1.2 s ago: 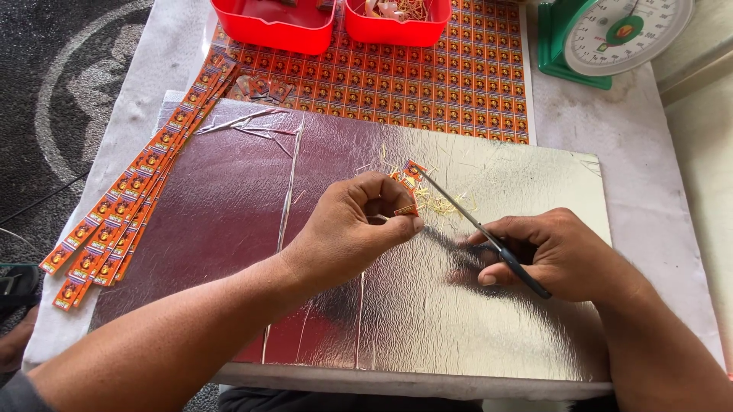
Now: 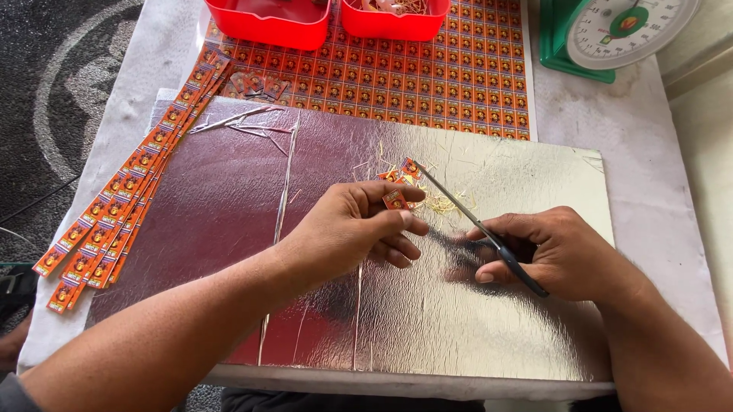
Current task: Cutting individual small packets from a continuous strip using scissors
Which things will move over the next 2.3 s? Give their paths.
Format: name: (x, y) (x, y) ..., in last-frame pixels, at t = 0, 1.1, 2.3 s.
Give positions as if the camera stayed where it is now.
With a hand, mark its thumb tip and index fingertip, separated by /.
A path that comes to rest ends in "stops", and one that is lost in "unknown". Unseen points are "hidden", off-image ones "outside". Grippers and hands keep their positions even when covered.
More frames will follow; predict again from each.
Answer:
black-handled scissors: (490, 236) (488, 240) (487, 261)
small orange packet: (396, 201) (415, 205) (417, 214)
left hand: (413, 215)/(422, 201) (418, 217)/(424, 215) (425, 230)/(427, 228)
right hand: (480, 280)/(465, 242) (481, 286)/(466, 246) (479, 310)/(457, 263)

